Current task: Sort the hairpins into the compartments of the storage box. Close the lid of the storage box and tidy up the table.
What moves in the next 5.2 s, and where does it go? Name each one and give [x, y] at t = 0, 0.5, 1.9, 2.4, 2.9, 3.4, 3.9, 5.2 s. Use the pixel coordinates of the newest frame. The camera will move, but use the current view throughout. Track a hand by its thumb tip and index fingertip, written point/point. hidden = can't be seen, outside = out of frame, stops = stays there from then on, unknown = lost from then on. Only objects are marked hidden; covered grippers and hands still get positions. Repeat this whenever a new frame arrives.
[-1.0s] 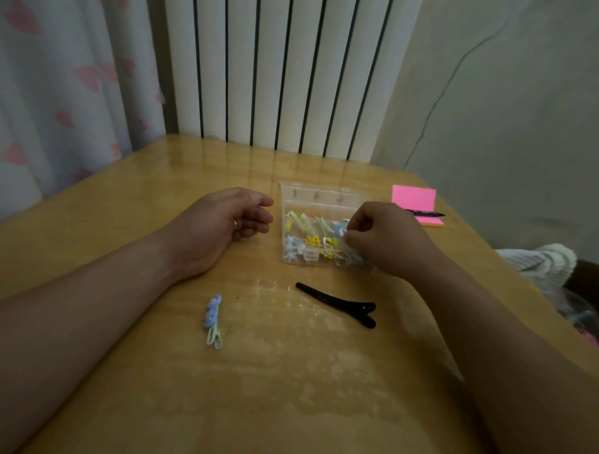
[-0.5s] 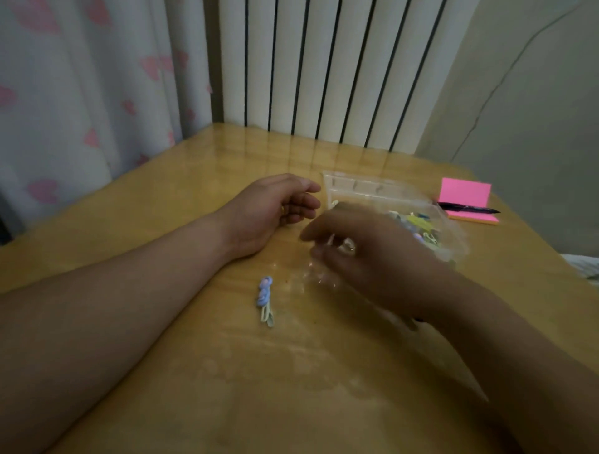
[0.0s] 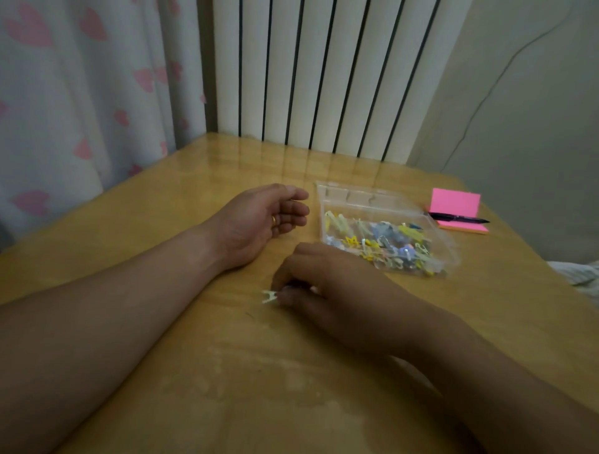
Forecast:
pale green hairpin with blue decoration: [275, 296] [323, 240] [338, 237] stops
long black hair clip: [381, 307] [381, 307] [381, 307] [374, 307] [302, 277] [425, 223] [405, 234] [407, 243]
left hand: [291, 192]/[307, 199] [294, 193]/[308, 200] [298, 198]/[311, 205] stops
right hand: [282, 293]/[274, 290] [331, 246]/[320, 241] [349, 218]/[348, 224] [368, 324]/[375, 308] [317, 279]/[315, 286] [432, 224]/[423, 223] [414, 233]/[409, 229] [447, 210]/[441, 221]

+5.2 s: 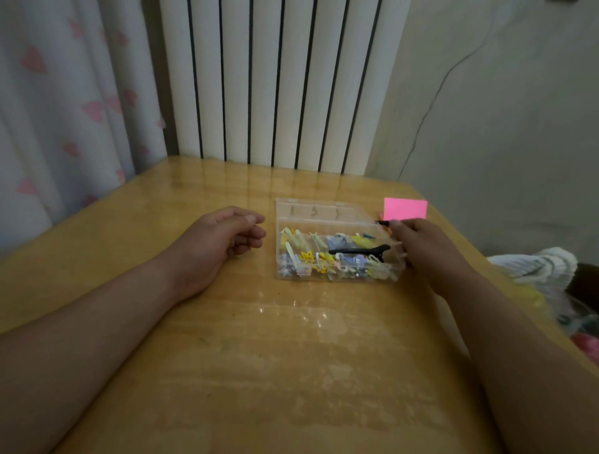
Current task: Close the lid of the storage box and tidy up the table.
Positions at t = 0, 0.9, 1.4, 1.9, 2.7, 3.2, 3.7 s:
clear plastic storage box: [336, 250] [337, 249] [346, 254] [344, 255] [181, 211] [186, 197] [187, 197]
left hand: [249, 220]/[262, 223] [281, 219]/[285, 207] [295, 231]/[301, 223] [324, 275]/[306, 230] [184, 233]/[169, 200] [187, 217]/[175, 186] [187, 218]/[176, 187]
right hand: [392, 220]/[389, 230] [380, 230]/[375, 220] [389, 243]/[381, 235] [360, 278]/[374, 238] [212, 231]/[232, 205] [214, 217]/[234, 194] [214, 217]/[235, 193]

